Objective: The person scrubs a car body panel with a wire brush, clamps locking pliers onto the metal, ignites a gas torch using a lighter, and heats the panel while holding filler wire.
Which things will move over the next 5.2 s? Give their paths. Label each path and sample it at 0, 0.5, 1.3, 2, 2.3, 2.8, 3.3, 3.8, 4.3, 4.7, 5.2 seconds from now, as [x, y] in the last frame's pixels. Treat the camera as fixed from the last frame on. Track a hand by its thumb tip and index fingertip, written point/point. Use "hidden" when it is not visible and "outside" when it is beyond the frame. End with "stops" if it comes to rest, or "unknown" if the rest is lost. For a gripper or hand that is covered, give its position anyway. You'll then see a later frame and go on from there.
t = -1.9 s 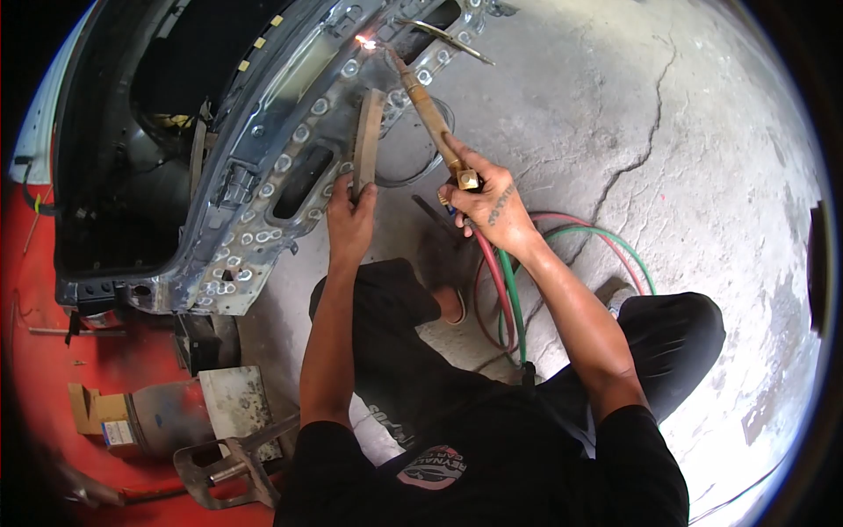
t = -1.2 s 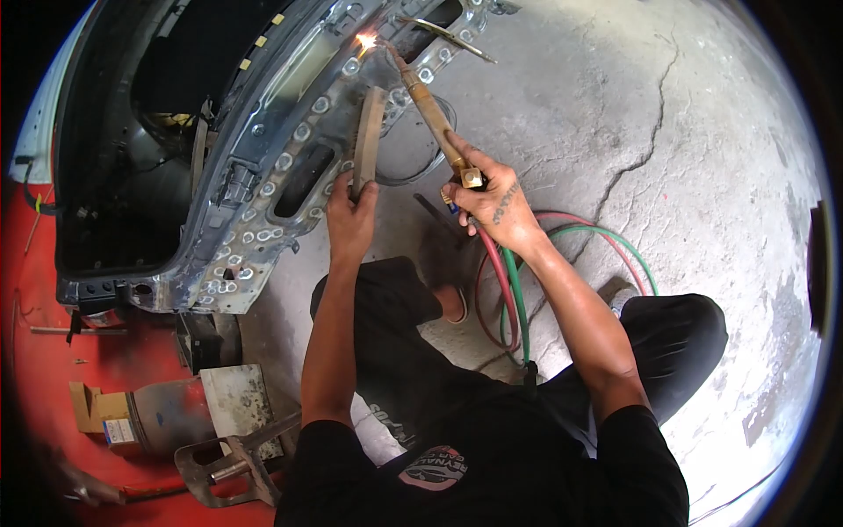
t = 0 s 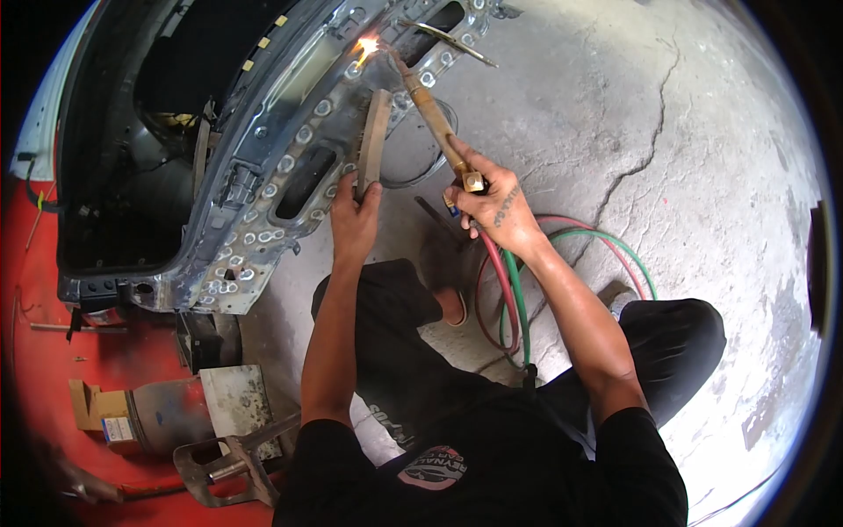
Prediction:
brass gas torch with hoses: [441, 133] [443, 132] [443, 133] [444, 133] [445, 133] [447, 132] [453, 127] [479, 144] [488, 158] [521, 104] [494, 73]
wooden wire brush: [373, 144] [373, 142] [372, 141] [372, 141] [373, 139] [374, 137] [375, 131] [362, 99] [378, 83] [406, 97] [428, 110]
left hand: [376, 186]/[360, 176] [376, 185]/[361, 176] [375, 185]/[361, 175] [376, 184]/[360, 175] [376, 182]/[362, 174] [378, 180]/[366, 172] [376, 171]/[355, 159] [366, 126]/[350, 125] [374, 114]/[359, 111] [401, 124]/[387, 113] [421, 147]/[413, 135]

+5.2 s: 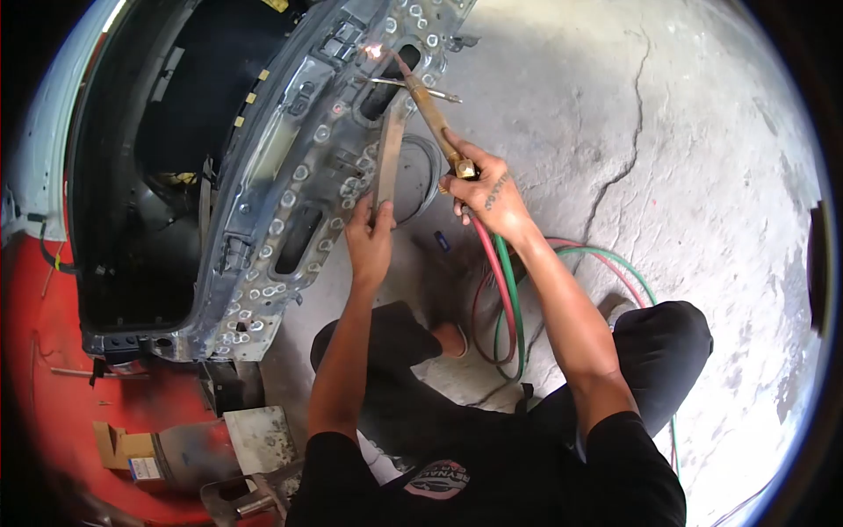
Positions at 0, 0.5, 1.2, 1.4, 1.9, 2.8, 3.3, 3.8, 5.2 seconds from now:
brass gas torch with hoses: [436, 124] [431, 126] [435, 121] [434, 122] [434, 122] [435, 122] [437, 124] [441, 122] [508, 100]
wooden wire brush: [389, 166] [390, 165] [384, 173] [385, 172] [385, 170] [390, 169] [392, 168] [392, 164] [399, 62]
left hand: [385, 204]/[379, 192] [387, 207]/[385, 196] [383, 212]/[385, 204] [382, 210]/[384, 203] [383, 209]/[384, 202] [389, 207]/[388, 200] [392, 205]/[391, 197] [392, 203]/[389, 193] [395, 83]/[378, 90]
right hand: [447, 183]/[447, 138] [443, 186]/[443, 141] [446, 179]/[447, 135] [445, 181]/[445, 136] [444, 182]/[445, 137] [445, 181]/[446, 136] [447, 184]/[448, 138] [450, 181]/[452, 137] [509, 160]/[517, 115]

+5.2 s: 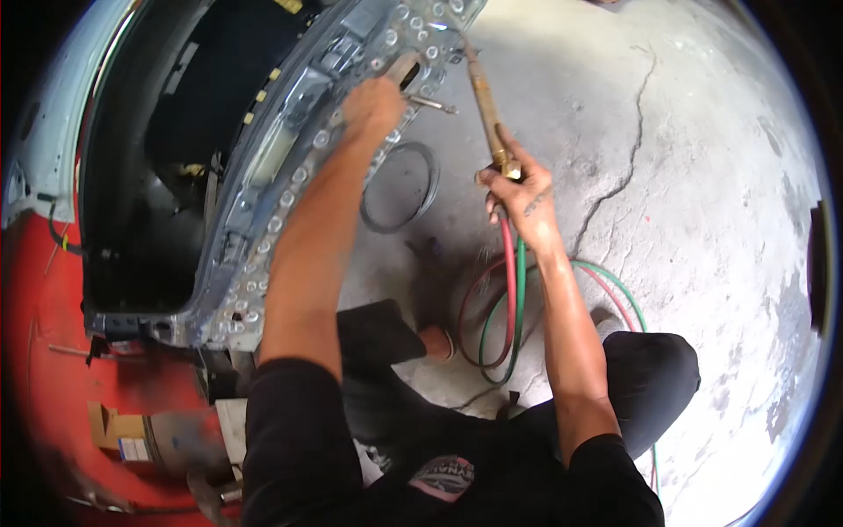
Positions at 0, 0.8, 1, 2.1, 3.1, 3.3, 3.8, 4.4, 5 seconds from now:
brass gas torch with hoses: [489, 116] [540, 152] [522, 161] [565, 201] [566, 177] [555, 170] [449, 211] [395, 206] [380, 197]
wooden wire brush: [396, 74] [471, 252] [461, 250] [437, 249] stops
small folded bundle of filler wire: hidden [477, 269] [477, 269] [477, 269] [440, 248] [396, 245] [338, 278] [317, 231] [327, 243]
left hand: [389, 96]/[374, 101] [472, 262]/[464, 262] [471, 263]/[461, 255] [461, 297]/[459, 294] [442, 225]/[426, 219] [395, 212]/[397, 213] [327, 234]/[348, 233] [334, 233]/[322, 209] [332, 252]/[334, 243]
right hand: [486, 173]/[499, 130] [522, 188]/[546, 161] [512, 200]/[534, 174] [563, 223]/[580, 203] [564, 234]/[591, 195] [549, 239]/[581, 188] [462, 288]/[484, 219] [405, 264]/[419, 210] [393, 258]/[398, 205]

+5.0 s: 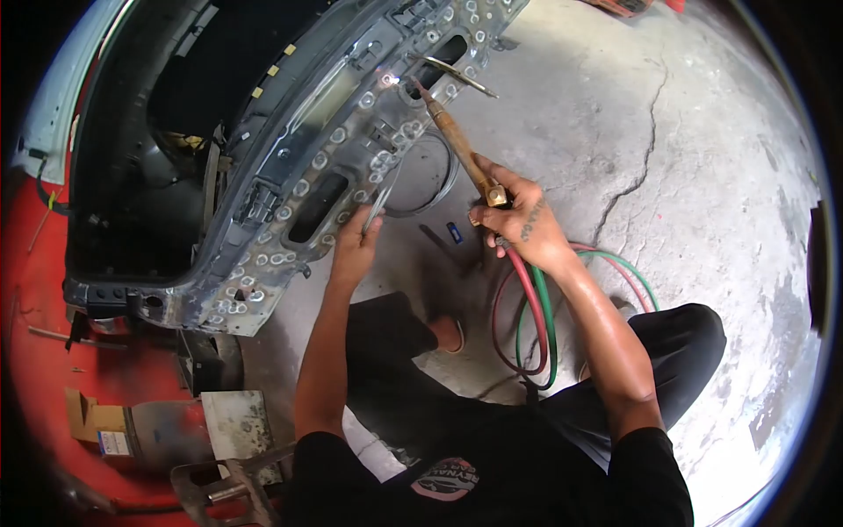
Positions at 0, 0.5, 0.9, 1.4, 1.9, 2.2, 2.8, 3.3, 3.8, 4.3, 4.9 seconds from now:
small folded bundle of filler wire: [378, 204] [377, 189] [379, 181] [375, 183] [369, 171] [364, 165] [365, 158] stops
left hand: [377, 217]/[378, 209] [378, 194]/[380, 182] [378, 188]/[383, 177] [374, 192]/[375, 181] [376, 171]/[375, 160] [372, 165]/[371, 155] stops
right hand: [477, 216]/[477, 164] [488, 205]/[490, 162] [484, 221]/[481, 164] [477, 197]/[477, 154] [473, 201]/[474, 156] [479, 204]/[473, 159] [477, 200]/[473, 154] [476, 199]/[472, 153] [478, 199]/[475, 155] [481, 187]/[477, 156] [479, 185]/[477, 156]

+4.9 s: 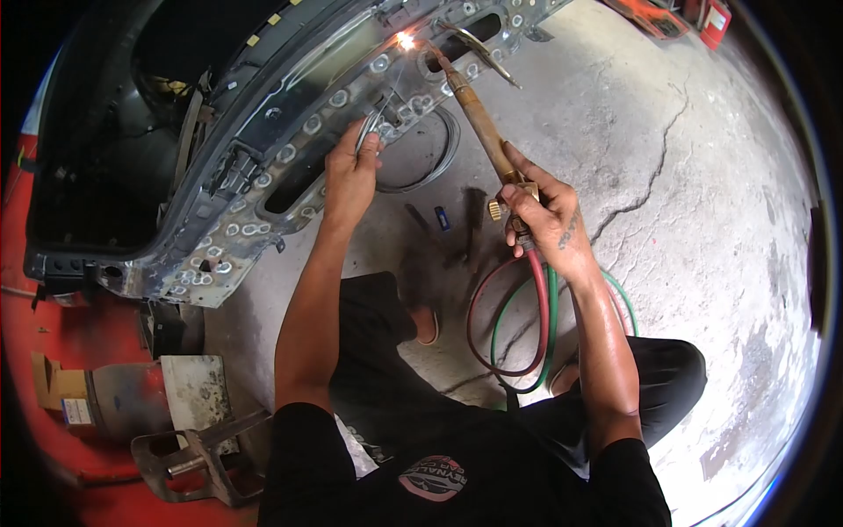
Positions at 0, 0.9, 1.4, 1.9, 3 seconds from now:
right hand: [510, 194]/[507, 156] [500, 207]/[505, 153] stops

